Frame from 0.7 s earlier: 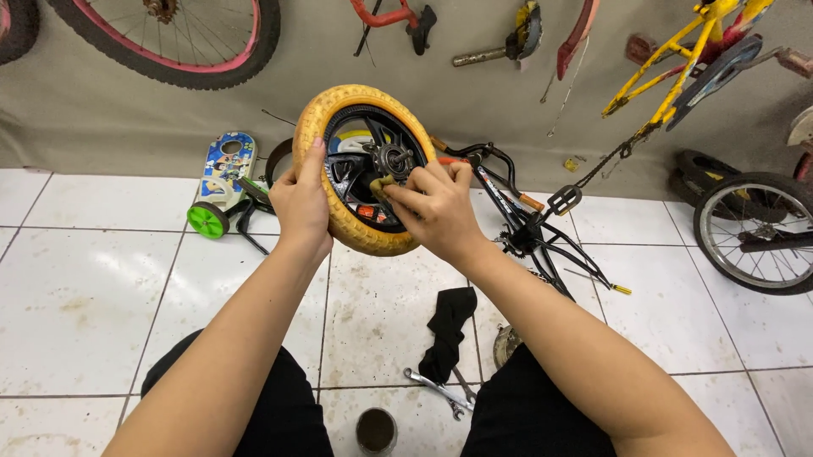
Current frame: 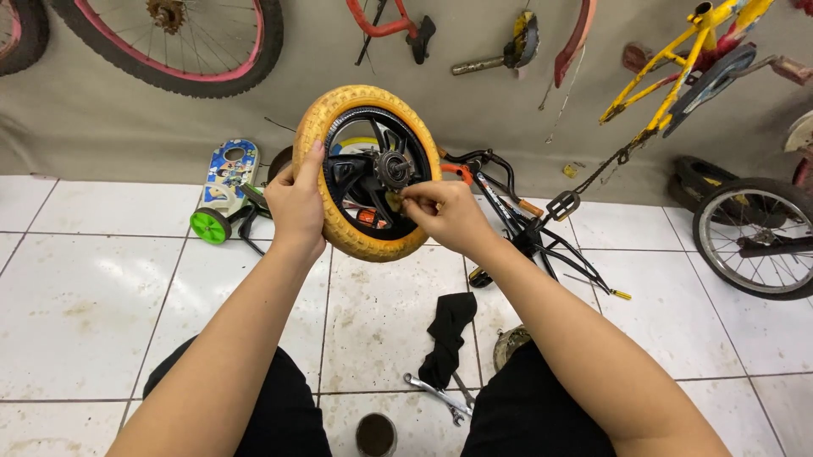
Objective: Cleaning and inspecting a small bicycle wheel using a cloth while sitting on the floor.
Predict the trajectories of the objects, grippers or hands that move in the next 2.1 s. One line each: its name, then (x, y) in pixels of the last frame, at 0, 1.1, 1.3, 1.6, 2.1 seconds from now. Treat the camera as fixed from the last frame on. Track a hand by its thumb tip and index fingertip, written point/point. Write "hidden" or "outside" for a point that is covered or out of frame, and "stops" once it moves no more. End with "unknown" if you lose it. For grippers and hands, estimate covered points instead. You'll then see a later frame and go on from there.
small black wheel with yellow tire: (368, 174) (384, 198) (406, 220) (396, 200) (362, 170)
small olive-yellow cleaning cloth: (395, 201) (441, 158) (413, 170) (435, 167) (396, 221)
left hand: (321, 138)/(325, 169) (348, 156)/(342, 186) (384, 181)/(372, 197) (362, 164)/(353, 182) (315, 141)/(317, 166)
right hand: (410, 206)/(402, 198) (446, 169)/(447, 153) (426, 175)/(418, 164) (445, 170)/(440, 166) (406, 235)/(401, 225)

